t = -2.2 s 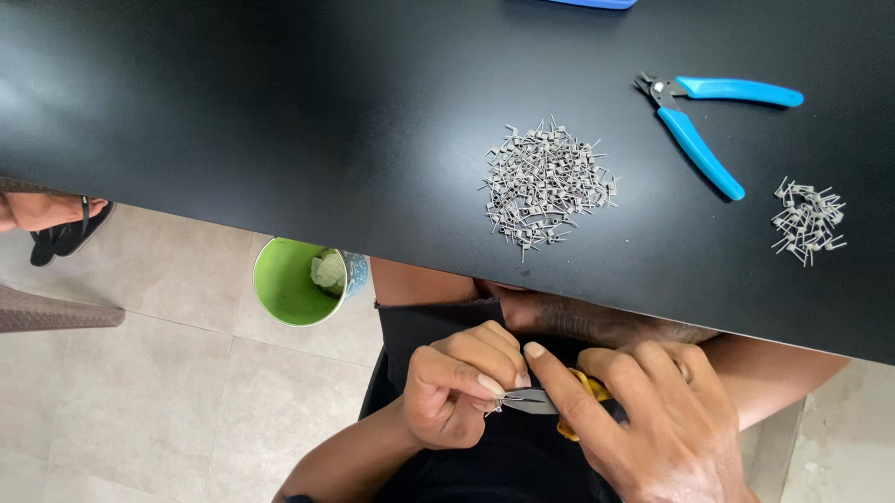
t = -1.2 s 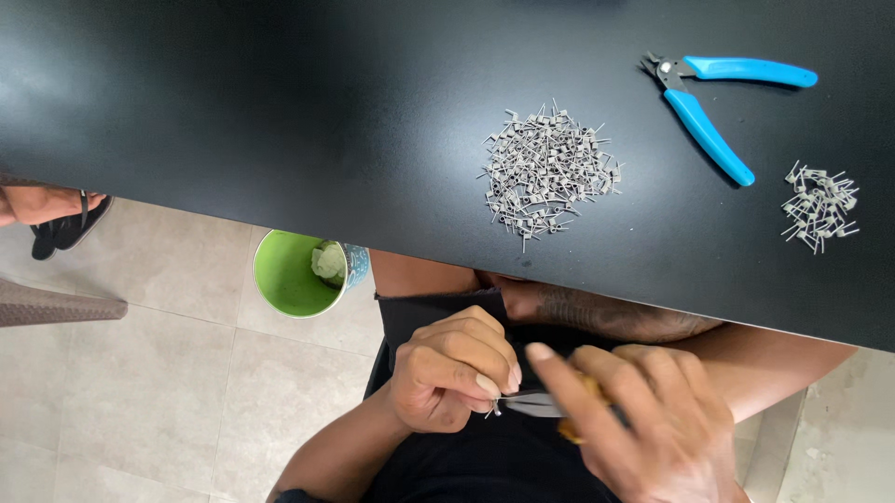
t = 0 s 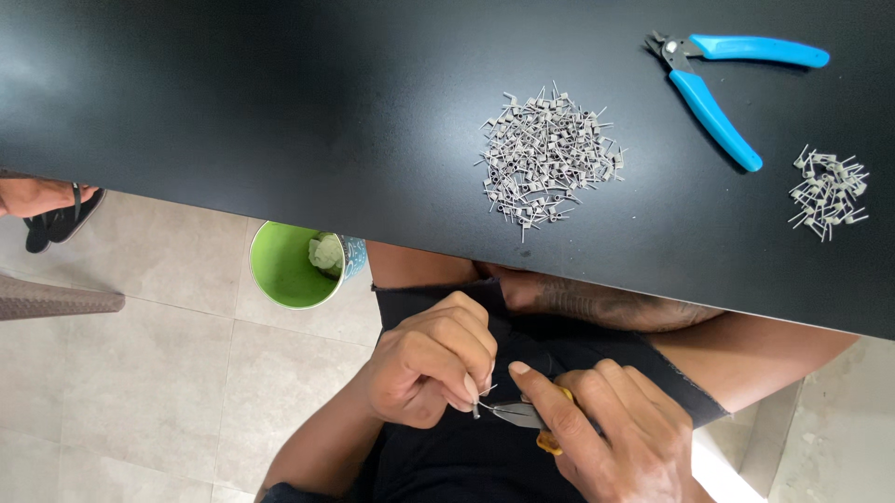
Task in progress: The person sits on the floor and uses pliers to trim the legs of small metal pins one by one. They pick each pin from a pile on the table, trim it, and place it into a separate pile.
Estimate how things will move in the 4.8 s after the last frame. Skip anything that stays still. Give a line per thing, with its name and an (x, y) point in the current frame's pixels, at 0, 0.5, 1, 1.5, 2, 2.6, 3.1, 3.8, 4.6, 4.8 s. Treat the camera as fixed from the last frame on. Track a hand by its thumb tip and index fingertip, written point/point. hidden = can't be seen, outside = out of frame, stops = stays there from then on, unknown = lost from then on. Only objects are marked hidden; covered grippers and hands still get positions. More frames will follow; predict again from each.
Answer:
yellow-handled pliers: (554, 422) (562, 435) (570, 436) (582, 407) (556, 391) (559, 394) (558, 398) (623, 412) (672, 272) (600, 254)
metal rod tool with yellowish handle: (473, 401) (466, 436) (476, 437) (488, 346) (514, 346) (508, 346) (508, 352) (565, 401) (627, 454) (613, 452)
small coiled metal pin: (475, 405) (467, 437) (478, 443) (523, 331) (532, 345) (530, 343) (526, 350) hidden hidden hidden
left hand: (477, 382)/(472, 398) (462, 413)/(464, 420) (467, 413)/(476, 422) (527, 321)/(508, 345) (526, 336)/(508, 352) (519, 335)/(501, 349) (518, 344)/(500, 362) (659, 274)/(663, 286) (618, 447)/(609, 459) (604, 446)/(598, 460)
right hand: (574, 387)/(521, 363) (552, 403)/(519, 378) (564, 380)/(533, 377) (549, 409)/(537, 371) (528, 395)/(524, 366) (532, 391)/(530, 363) (532, 395)/(523, 364) (596, 418)/(580, 370) (654, 234)/(633, 216) (613, 235)/(570, 209)

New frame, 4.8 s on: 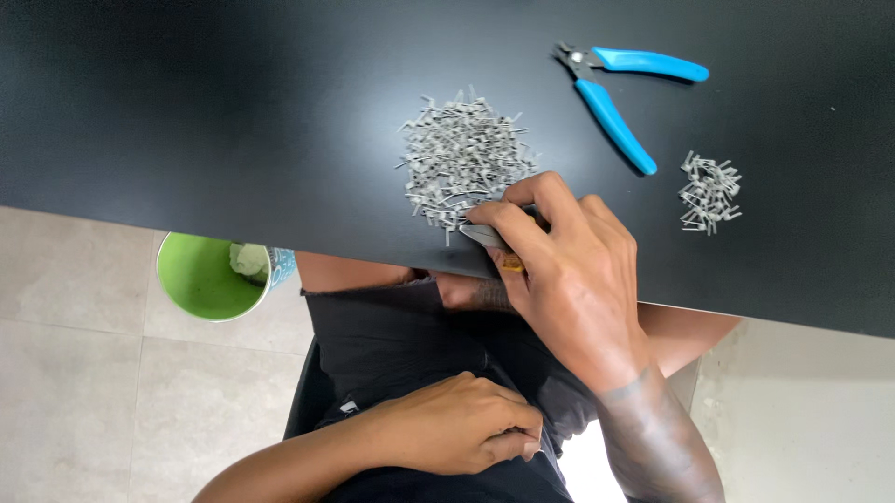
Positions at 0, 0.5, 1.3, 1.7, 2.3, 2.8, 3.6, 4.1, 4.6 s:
yellow-handled pliers: (513, 257) (513, 253) (619, 365) (522, 374) (525, 377) (529, 397) (552, 463) (560, 392) (531, 395)
metal rod tool with yellowish handle: (534, 446) (522, 438) (483, 352) (443, 343) (442, 344) (439, 355) outside (450, 371) (454, 369)
small coiled metal pin: hidden (467, 229) (525, 335) (488, 325) (488, 327) (495, 347) outside (491, 348) (498, 342)
left hand: (525, 441)/(521, 455) (521, 431)/(513, 445) (516, 363)/(529, 331) (470, 344)/(477, 331) (466, 339)/(472, 334) (484, 341)/(472, 375) (474, 502)/outside (483, 348)/(503, 362) (487, 346)/(492, 363)
right hand: (525, 238)/(483, 214) (547, 231)/(490, 219) (571, 372)/(615, 327) (497, 366)/(493, 340) (489, 369)/(485, 356) (492, 384)/(489, 371) (529, 445)/(496, 430) (521, 383)/(513, 359) (504, 379)/(496, 356)

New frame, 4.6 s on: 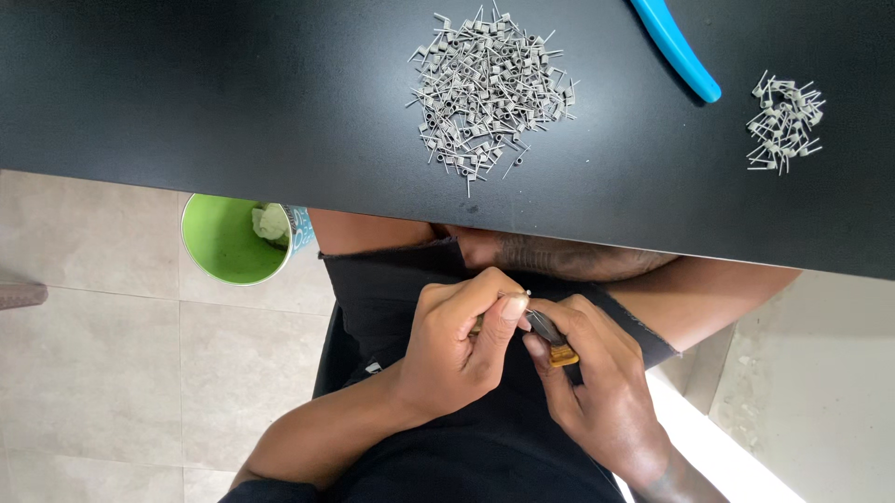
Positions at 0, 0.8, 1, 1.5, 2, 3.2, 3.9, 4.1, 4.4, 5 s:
yellow-handled pliers: (562, 352) (589, 345) (597, 343) (596, 336) (600, 336) (544, 366) (537, 370) (567, 375) (535, 381) (524, 384)
metal rod tool with yellowish handle: (478, 326) (510, 328) (504, 334) (507, 315) (519, 292) (447, 369) (444, 375) (449, 372) (446, 371) (442, 375)
small coiled metal pin: (526, 296) (535, 305) (542, 308) (533, 286) (530, 288) (452, 369) (451, 375) (452, 372) (451, 375) (444, 374)
left hand: (514, 300)/(520, 319) (528, 285)/(520, 339) (539, 287)/(527, 349) (503, 283)/(532, 282) (523, 299)/(521, 286) (444, 352)/(448, 357) (443, 354)/(442, 359) (446, 354)/(450, 371) (443, 377)/(440, 362) (437, 355)/(436, 366)
right hand: (532, 336)/(523, 311) (557, 329)/(544, 309) (567, 326)/(552, 311) (565, 316)/(552, 304) (589, 314)/(558, 300) (542, 324)/(497, 292) (516, 337)/(494, 294) (575, 359)/(530, 299) (548, 353)/(498, 316) (548, 356)/(487, 320)

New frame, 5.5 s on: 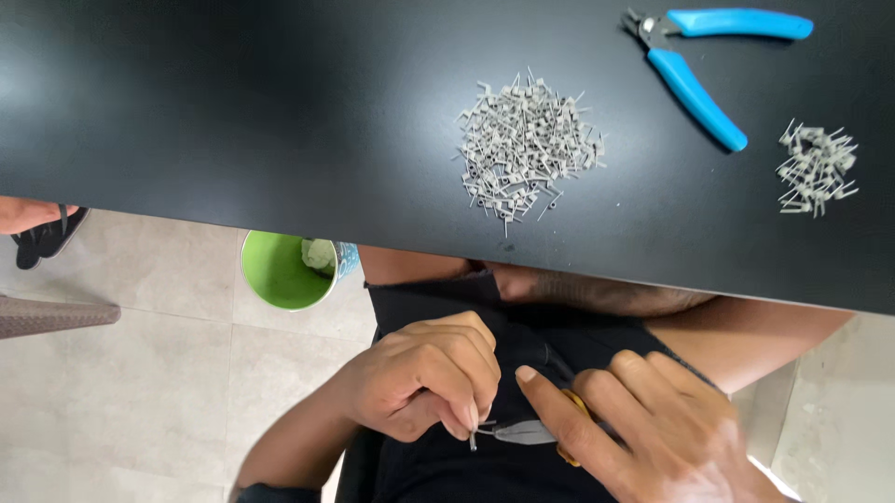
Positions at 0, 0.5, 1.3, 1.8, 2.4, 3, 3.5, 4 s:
yellow-handled pliers: (571, 430) (601, 418) (552, 389) (553, 387) (547, 391) (599, 397) (817, 405) (706, 314)
metal rod tool with yellowish handle: (471, 435) (454, 352) (504, 341) (503, 341) (497, 345) (477, 346) (546, 369) (601, 388)
small coiled metal pin: (473, 433) (497, 384) (526, 338) (525, 337) (517, 342) (521, 355) hidden hidden
left hand: (466, 412)/(469, 415) (490, 368)/(485, 372) (520, 327)/(501, 351) (510, 330)/(495, 352) (509, 333)/(488, 352) (526, 348)/(504, 365) (638, 247)/(666, 223) (604, 390)/(573, 392)
right hand: (556, 402)/(523, 369) (589, 391)/(551, 354) (525, 394)/(521, 356) (527, 386)/(524, 362) (516, 389)/(513, 366) (567, 397)/(553, 352) (764, 399)/(759, 342) (669, 265)/(674, 263)

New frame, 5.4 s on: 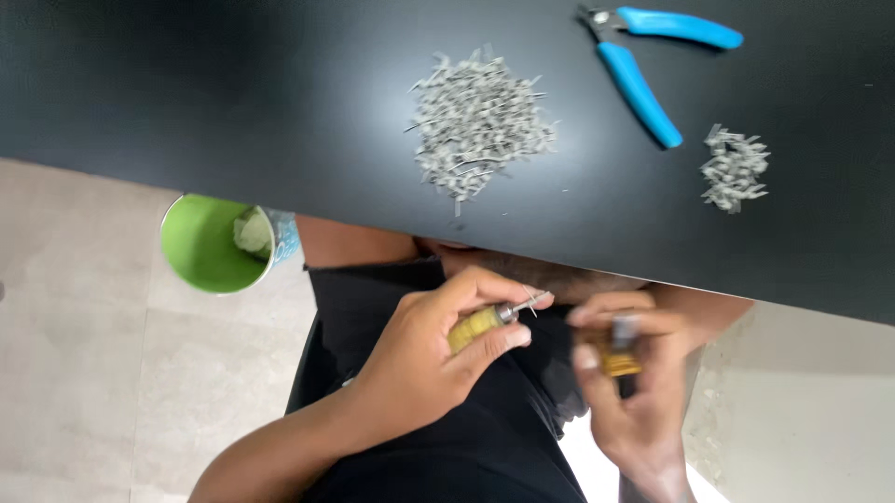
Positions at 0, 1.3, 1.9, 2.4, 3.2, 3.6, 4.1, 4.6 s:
yellow-handled pliers: (618, 359) (541, 393) (601, 473) (575, 421) (545, 374) (552, 375) (569, 367) (570, 367)
metal rod tool with yellowish handle: (489, 320) (454, 344) (469, 414) (485, 488) (466, 340) (471, 340) (490, 344) (509, 320)
small coiled metal pin: (531, 302) (514, 346) (506, 408) (496, 482) (513, 318) stops
left hand: (526, 331)/(529, 302) (502, 334)/(496, 371) (476, 498)/outside (503, 469)/(452, 502) (500, 318)/(511, 338) (511, 319)/(512, 342) (508, 306)/(505, 360) (512, 301)/(510, 364)
right hand: (586, 343)/(617, 328) (504, 378)/(505, 359) (610, 487)/(533, 430) (533, 386)/(541, 394) (518, 357)/(505, 329) (519, 356)/(514, 341) (534, 354)/(528, 336) (547, 344)/(530, 334)

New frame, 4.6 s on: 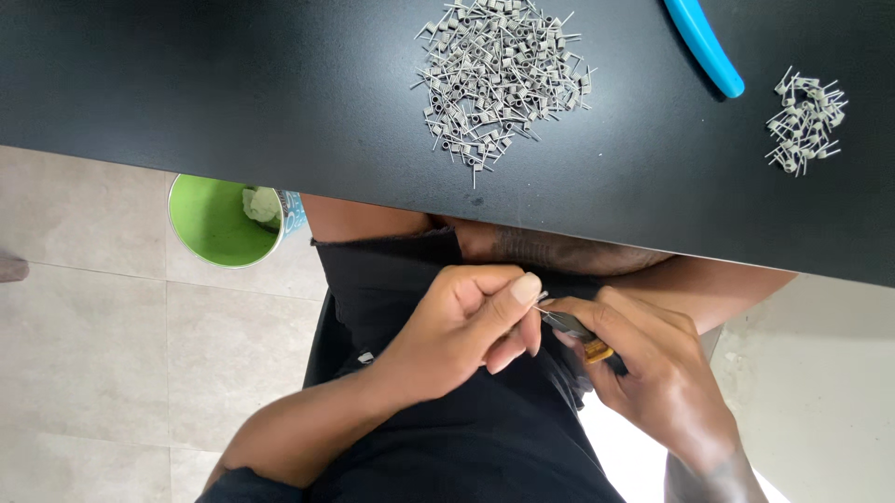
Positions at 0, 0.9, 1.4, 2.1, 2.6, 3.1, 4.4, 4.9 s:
yellow-handled pliers: (597, 348) (594, 354) (538, 376) (546, 371) (542, 367) (541, 376) (524, 397) (539, 420)
metal rod tool with yellowish handle: (531, 302) (514, 316) (441, 352) (444, 380) (441, 370) (445, 376) (428, 389) (424, 444)
small coiled metal pin: (538, 300) (517, 316) (451, 345) (451, 376) (448, 370) (450, 376) (429, 385) (425, 443)
left hand: (535, 282)/(532, 349) (502, 315)/(501, 307) (440, 340)/(432, 330) (441, 368)/(438, 360) (445, 355)/(438, 355) (450, 350)/(440, 363) (432, 364)/(423, 375) (421, 419)/(425, 423)
right hand: (572, 323)/(553, 313) (599, 313)/(561, 287) (557, 355)/(504, 298) (528, 335)/(504, 299) (521, 338)/(496, 290) (524, 351)/(497, 299) (535, 355)/(486, 330) (519, 363)/(498, 360)

